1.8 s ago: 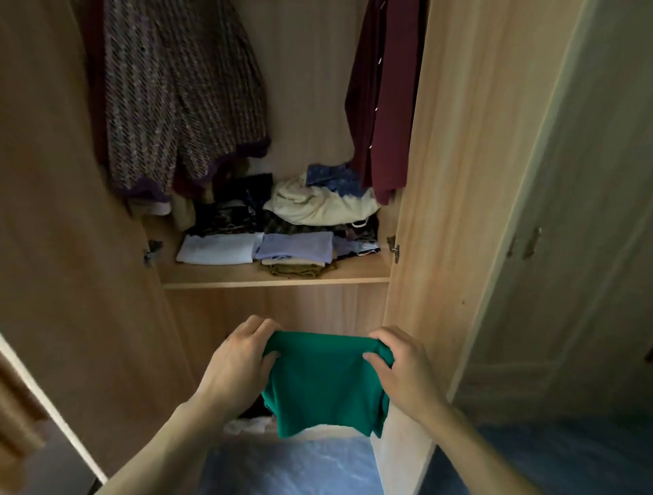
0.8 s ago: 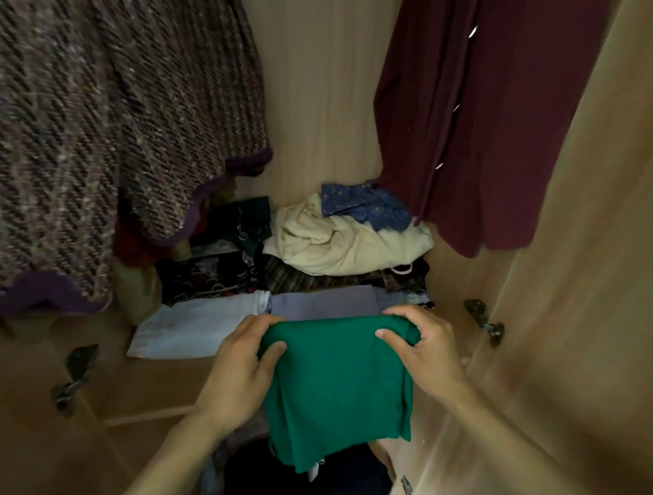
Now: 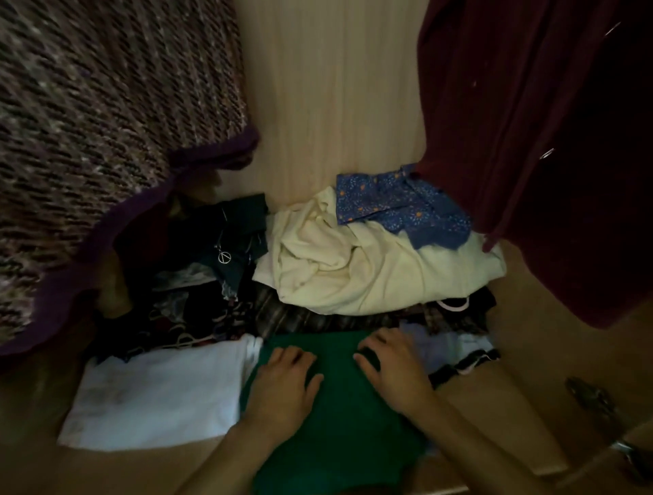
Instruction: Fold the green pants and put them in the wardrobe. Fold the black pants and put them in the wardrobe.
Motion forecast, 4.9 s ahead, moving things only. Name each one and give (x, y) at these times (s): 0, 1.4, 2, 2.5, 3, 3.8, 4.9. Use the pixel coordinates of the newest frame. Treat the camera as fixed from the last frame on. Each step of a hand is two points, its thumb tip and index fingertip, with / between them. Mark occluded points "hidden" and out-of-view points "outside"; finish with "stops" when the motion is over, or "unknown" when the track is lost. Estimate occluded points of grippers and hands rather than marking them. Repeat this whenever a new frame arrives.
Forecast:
green pants: (337, 413) (344, 488) hidden hidden hidden hidden hidden
left hand: (320, 375)/(312, 371) outside unknown
right hand: (354, 354)/(361, 354) outside unknown

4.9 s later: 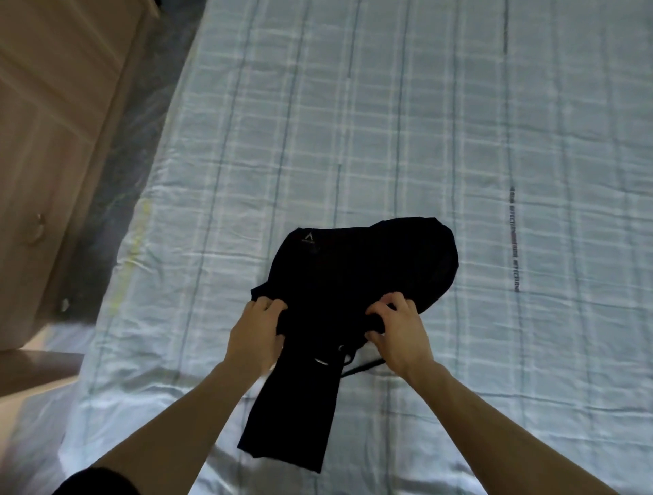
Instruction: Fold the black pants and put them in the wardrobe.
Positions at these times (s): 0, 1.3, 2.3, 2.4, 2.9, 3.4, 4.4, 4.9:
black drawstring pants: (337, 301) (392, 314) (506, 355) (502, 339) (480, 321) (486, 315) (516, 315) (605, 383)
left hand: (282, 334)/(285, 309) (186, 127)/(180, 104) (498, 335)/(500, 322) (476, 374)/(475, 362) (496, 406)/(491, 378) (514, 374)/(513, 355) (543, 365)/(562, 360) (631, 403)/outside
right hand: (371, 334)/(368, 312) outside outside (640, 403)/(642, 386) (528, 412)/(539, 371) (547, 380)/(552, 358) (551, 349)/(542, 344) (640, 384)/(621, 356)

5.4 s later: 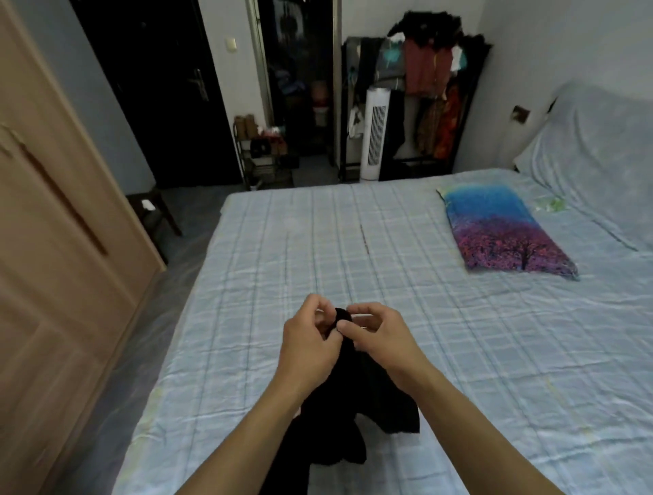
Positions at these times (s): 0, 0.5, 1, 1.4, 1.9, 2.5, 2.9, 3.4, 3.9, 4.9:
black drawstring pants: (342, 398) (307, 376) (313, 362) (331, 340) (345, 331) (310, 329) (292, 314) (291, 333) (308, 335) (281, 180)
left hand: (336, 330)/(335, 317) (291, 302)/(302, 290) (297, 299)/(283, 280) (305, 325)/(302, 303) (279, 348)/(281, 348) (205, 281)/(195, 261) (173, 260)/(175, 230) (176, 273)/(176, 280) (201, 318)/(191, 311) (102, 24)/(94, 24)
right hand: (337, 325)/(345, 311) (324, 298)/(310, 296) (338, 259)/(324, 260) (369, 228)/(357, 228) (382, 228)/(374, 225) (408, 245)/(399, 247) (397, 229)/(384, 220) (377, 288)/(374, 264) (404, 263)/(396, 258) (426, 69)/(423, 55)

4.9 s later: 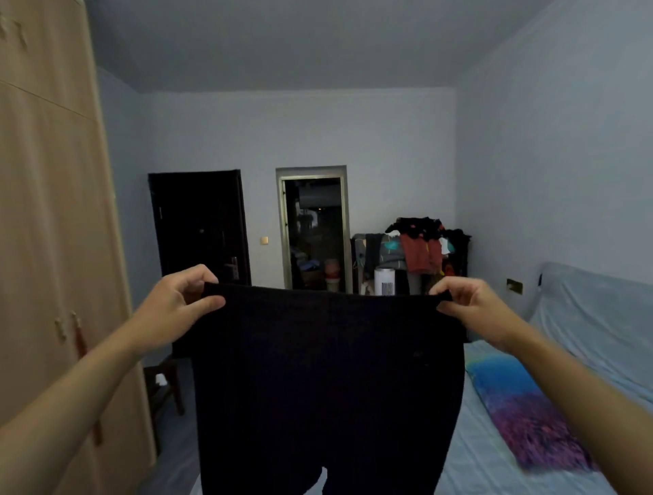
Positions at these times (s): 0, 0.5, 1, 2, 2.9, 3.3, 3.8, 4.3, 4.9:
black drawstring pants: (326, 393) (328, 467) (329, 481) (338, 470) outside outside (312, 494) (317, 424) (327, 380)
left hand: (226, 300)/(218, 296) (220, 347)/(214, 346) (219, 386)/(219, 373) (326, 377)/(322, 377) (305, 474)/(293, 401) (296, 423)/(296, 405) (287, 398)/(287, 372) (252, 317)/(236, 290) (286, 293)/(273, 273)
right hand: (434, 307)/(431, 302) (423, 371)/(429, 368) (434, 374)/(428, 375) (345, 377)/(345, 372) (369, 421)/(354, 410) (383, 401)/(376, 377) (372, 390)/(376, 377) (389, 305)/(398, 287) (369, 284)/(371, 270)

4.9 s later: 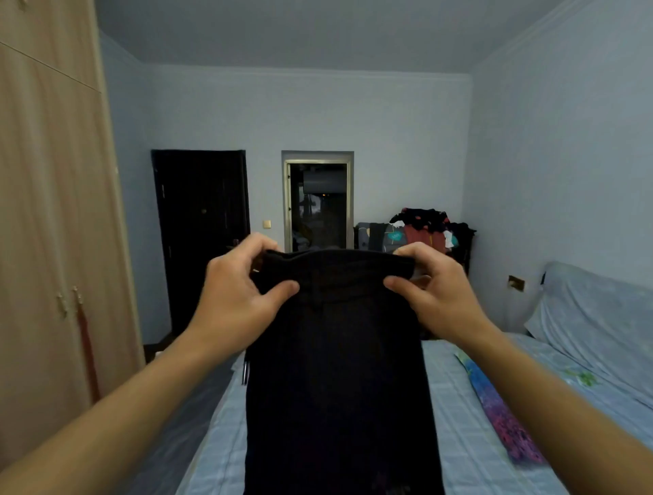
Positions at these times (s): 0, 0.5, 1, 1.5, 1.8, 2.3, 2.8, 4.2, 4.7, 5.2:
black drawstring pants: (339, 378) (337, 283) outside hidden hidden outside outside outside outside outside
left hand: (299, 285)/(287, 264) (305, 162)/(289, 148) (306, 452)/(289, 438) unknown
right hand: (386, 279)/(389, 265) (399, 166)/(406, 153) (433, 439)/(437, 424) unknown

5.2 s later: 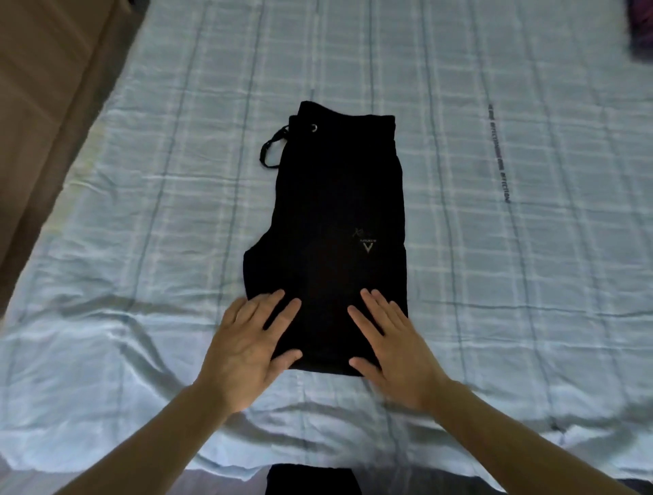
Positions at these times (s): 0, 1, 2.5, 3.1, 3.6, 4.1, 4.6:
black drawstring pants: (332, 245) (340, 187) (334, 158) (334, 156) (337, 129) hidden hidden
left hand: (296, 349)/(291, 305) (281, 208)/(288, 197) (323, 215)/(322, 174) (308, 217)/(314, 186) (275, 160)/(301, 133) unknown
right hand: (352, 355)/(354, 306) (395, 218)/(389, 208) (340, 221)/(352, 177) (372, 217)/(367, 180) (386, 169)/(383, 136) unknown

